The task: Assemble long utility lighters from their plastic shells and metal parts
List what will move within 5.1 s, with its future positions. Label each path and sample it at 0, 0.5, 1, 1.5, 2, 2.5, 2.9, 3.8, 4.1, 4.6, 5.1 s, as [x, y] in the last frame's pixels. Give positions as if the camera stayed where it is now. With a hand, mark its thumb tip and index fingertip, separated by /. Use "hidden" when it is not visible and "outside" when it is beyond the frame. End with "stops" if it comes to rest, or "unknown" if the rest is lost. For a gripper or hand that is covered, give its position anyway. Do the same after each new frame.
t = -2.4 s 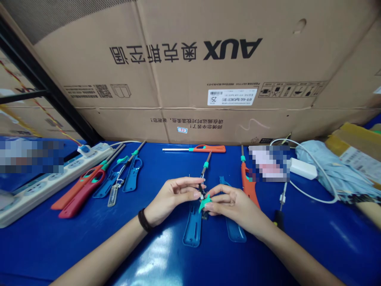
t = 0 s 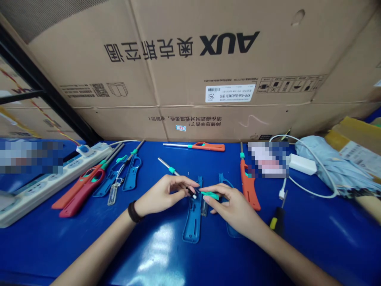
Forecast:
metal lighter nozzle with green collar, wires and igniter: [176, 173] [176, 174] [175, 175] [180, 173] [182, 170] [183, 170] [183, 169] [180, 172] stops
green plastic lighter trigger: [210, 195] [206, 192] [207, 192] [215, 186] [210, 195] [213, 186] [213, 184] [197, 182] [190, 187] [194, 187] [191, 190]
left hand: [193, 192]/[201, 187] [194, 187]/[201, 185] [193, 193]/[194, 191] [188, 177]/[189, 179] [204, 201]/[190, 196] [198, 199]/[190, 203] [194, 197]/[192, 203] [186, 206]/[188, 212] [183, 203]/[184, 210] [188, 205]/[184, 213] [189, 207]/[186, 216]
right hand: [204, 196]/[199, 190] [207, 189]/[202, 182] [208, 189]/[205, 186] [207, 190]/[206, 184] [208, 185]/[208, 185] [208, 189]/[206, 183] [208, 187]/[204, 184] [193, 188]/[194, 186] [191, 190]/[189, 187] [192, 186]/[193, 184] [188, 189]/[190, 189]

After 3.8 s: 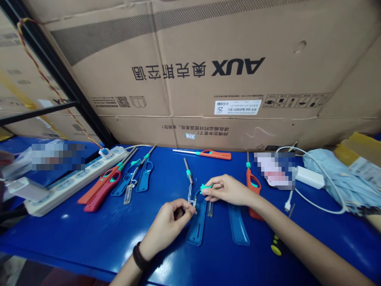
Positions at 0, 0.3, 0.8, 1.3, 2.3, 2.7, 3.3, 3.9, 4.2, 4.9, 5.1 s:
metal lighter nozzle with green collar, wires and igniter: [190, 178] [190, 176] [190, 177] [191, 178] [192, 177] [192, 177] [196, 173] [202, 178] [201, 177] [203, 179] [204, 180]
green plastic lighter trigger: [205, 188] [199, 192] [202, 192] [200, 196] [198, 197] [198, 198] [203, 180] [199, 190] [204, 187] [203, 196] [203, 196]
left hand: [195, 210]/[196, 216] [191, 207]/[192, 214] [196, 209]/[192, 216] [197, 211]/[194, 220] [198, 213]/[196, 211] [194, 208]/[191, 213] [191, 189]/[196, 205] [202, 205]/[207, 221] [200, 204]/[205, 219] [204, 208]/[210, 223] [204, 207]/[210, 223]
right hand: [202, 193]/[202, 192] [199, 195]/[197, 193] [201, 192]/[201, 190] [197, 194]/[198, 194] [196, 196]/[197, 195] [195, 196]/[196, 195] [202, 179]/[202, 177] [198, 188]/[197, 189] [202, 184]/[200, 186] [201, 192]/[200, 196] [201, 192]/[201, 195]

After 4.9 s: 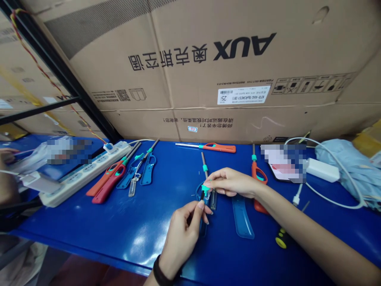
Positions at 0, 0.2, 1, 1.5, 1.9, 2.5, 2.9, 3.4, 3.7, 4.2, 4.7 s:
blue plastic lighter shell half: [203, 218] [203, 218] [203, 218] [203, 218] [203, 218] [203, 213] [203, 213] [207, 213] [207, 213] [209, 213] [210, 215]
left hand: [206, 201]/[213, 216] [207, 200]/[213, 215] [201, 202]/[201, 217] [201, 206]/[200, 205] [200, 206]/[201, 199] [200, 207]/[202, 203] [201, 203]/[203, 203] [213, 201]/[203, 199] [214, 202]/[203, 201] [208, 191]/[203, 195] [210, 208]/[210, 189]
right hand: [204, 185]/[203, 189] [203, 185]/[204, 188] [199, 187]/[199, 188] [198, 192]/[199, 192] [197, 192]/[201, 193] [199, 192]/[204, 194] [201, 193]/[206, 194] [205, 192]/[208, 192] [206, 191]/[209, 192] [207, 198]/[207, 191] [209, 196]/[210, 193]

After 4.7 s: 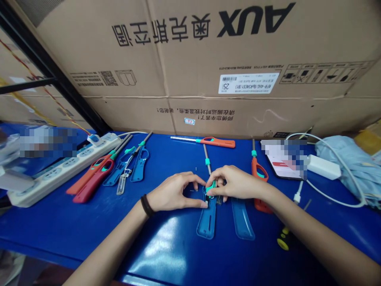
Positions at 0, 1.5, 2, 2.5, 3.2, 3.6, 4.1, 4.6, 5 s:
green plastic lighter trigger: [211, 188] [218, 168] [221, 170] [225, 170] [219, 182] [220, 182] [220, 180] [220, 182] [216, 183]
blue plastic lighter shell half: [208, 215] [207, 216] [202, 212] [202, 212] [202, 212] [202, 212] [202, 212] [201, 213] [199, 213]
left hand: [207, 208]/[208, 187] [216, 195]/[204, 195] [210, 187]/[204, 194] [209, 184]/[201, 190] [208, 183]/[205, 191] [209, 188]/[205, 193] [207, 182]/[204, 184] [213, 223]/[191, 210] [207, 223]/[190, 210]
right hand: [207, 195]/[207, 191] [209, 172]/[208, 171] [213, 175]/[210, 177] [208, 176]/[211, 179] [207, 193]/[205, 196] [208, 197]/[206, 196] [205, 190]/[208, 192] [212, 200]/[206, 188] [201, 193]/[206, 193]

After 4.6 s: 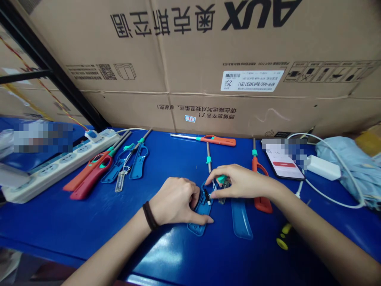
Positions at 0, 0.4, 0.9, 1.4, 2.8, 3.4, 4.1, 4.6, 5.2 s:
metal lighter nozzle with green collar, wires and igniter: [210, 166] [208, 166] [208, 166] [211, 165] [226, 178] stops
green plastic lighter trigger: [221, 180] [217, 182] [218, 179] [223, 163] hidden hidden [214, 187] stops
blue plastic lighter shell half: [201, 211] [199, 211] [199, 211] [200, 209] [195, 215] [195, 216] [195, 214] stops
left hand: [212, 222]/[190, 209] [206, 221]/[189, 209] [210, 220]/[192, 204] [205, 186]/[196, 191] [200, 218]/[197, 202] [199, 219]/[198, 201] [198, 218]/[197, 200] stops
right hand: [212, 199]/[206, 187] [201, 191]/[206, 192] [205, 188]/[206, 190] [207, 165]/[202, 158] [204, 202]/[200, 199] [204, 199]/[201, 200] [204, 212]/[203, 193] [201, 203]/[203, 196] [203, 199]/[202, 195]

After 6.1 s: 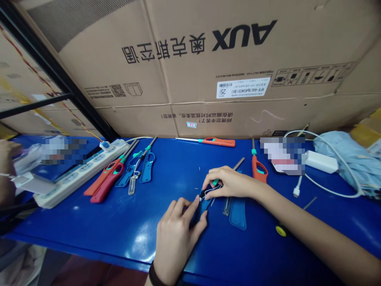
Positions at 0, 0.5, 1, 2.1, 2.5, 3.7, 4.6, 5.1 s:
green plastic lighter trigger: [215, 183] [217, 182] [212, 179] [213, 180] [213, 180] [210, 183] [229, 164] hidden
blue plastic lighter shell half: [202, 207] [203, 207] [203, 206] [204, 206] [204, 206] [204, 207] [207, 201] [206, 201]
right hand: [205, 199]/[204, 192] [205, 193]/[206, 193] [200, 191]/[209, 192] [199, 197]/[212, 194] [200, 200]/[203, 191] [200, 196]/[203, 192] [216, 163]/[214, 167] [226, 180]/[219, 173]

